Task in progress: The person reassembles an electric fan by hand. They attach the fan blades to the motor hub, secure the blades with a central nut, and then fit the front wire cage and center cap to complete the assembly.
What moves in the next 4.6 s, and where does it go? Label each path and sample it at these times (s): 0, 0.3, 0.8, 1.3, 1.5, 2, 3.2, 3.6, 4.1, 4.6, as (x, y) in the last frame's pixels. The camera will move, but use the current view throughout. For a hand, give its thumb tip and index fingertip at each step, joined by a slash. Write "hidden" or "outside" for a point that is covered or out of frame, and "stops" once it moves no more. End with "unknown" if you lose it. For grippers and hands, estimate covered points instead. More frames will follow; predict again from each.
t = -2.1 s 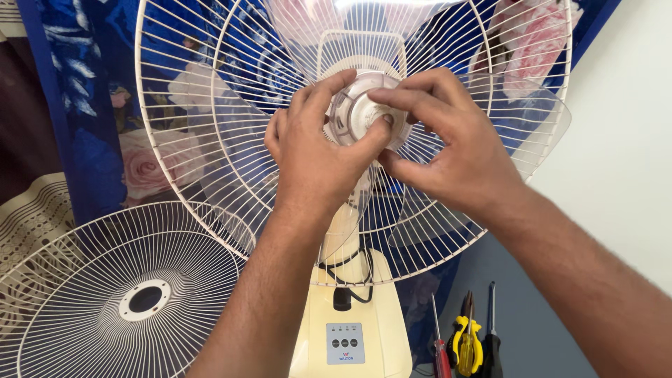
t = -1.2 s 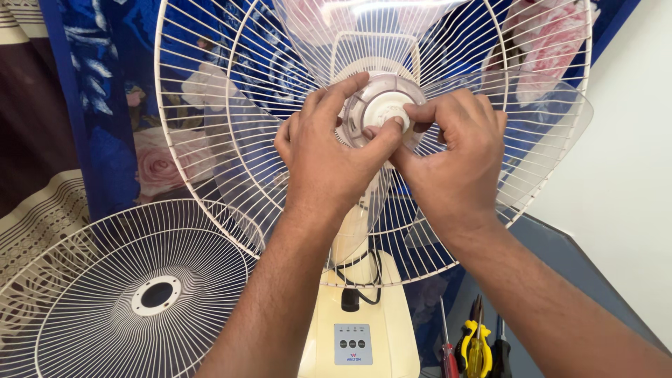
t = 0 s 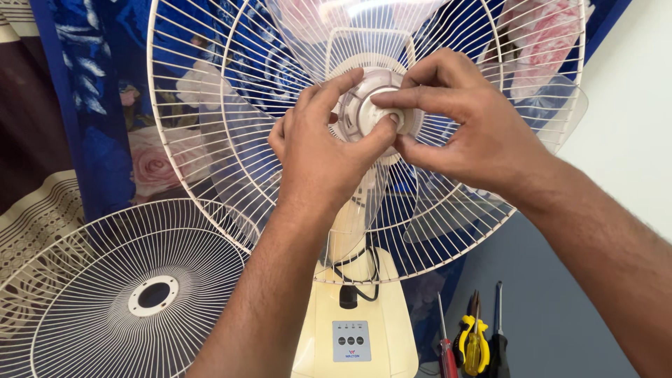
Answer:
right hand: (398, 154)/(380, 110) (394, 144)/(386, 103) (380, 131)/(407, 112) (364, 123)/(416, 114) (374, 148)/(424, 77) (399, 159)/(382, 116) (364, 123)/(403, 121) (382, 138)/(393, 98) (394, 138)/(403, 83) (368, 149)/(433, 74)

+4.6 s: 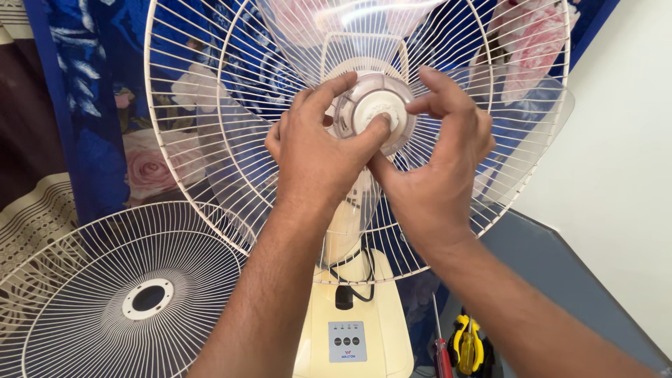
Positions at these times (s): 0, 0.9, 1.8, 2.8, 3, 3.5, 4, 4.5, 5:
right hand: (361, 149)/(426, 76) (373, 134)/(431, 87) (362, 146)/(426, 83) (368, 133)/(424, 80) (376, 142)/(417, 87) (367, 154)/(421, 73) (354, 138)/(421, 88) (367, 135)/(415, 82) (377, 155)/(384, 99)

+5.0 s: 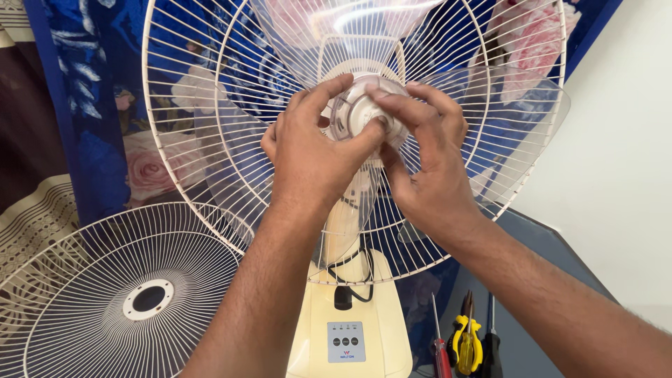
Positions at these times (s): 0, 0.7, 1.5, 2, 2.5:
right hand: (376, 155)/(383, 99) (354, 125)/(412, 77) (378, 148)/(378, 96) (354, 147)/(424, 92) (358, 136)/(420, 90)

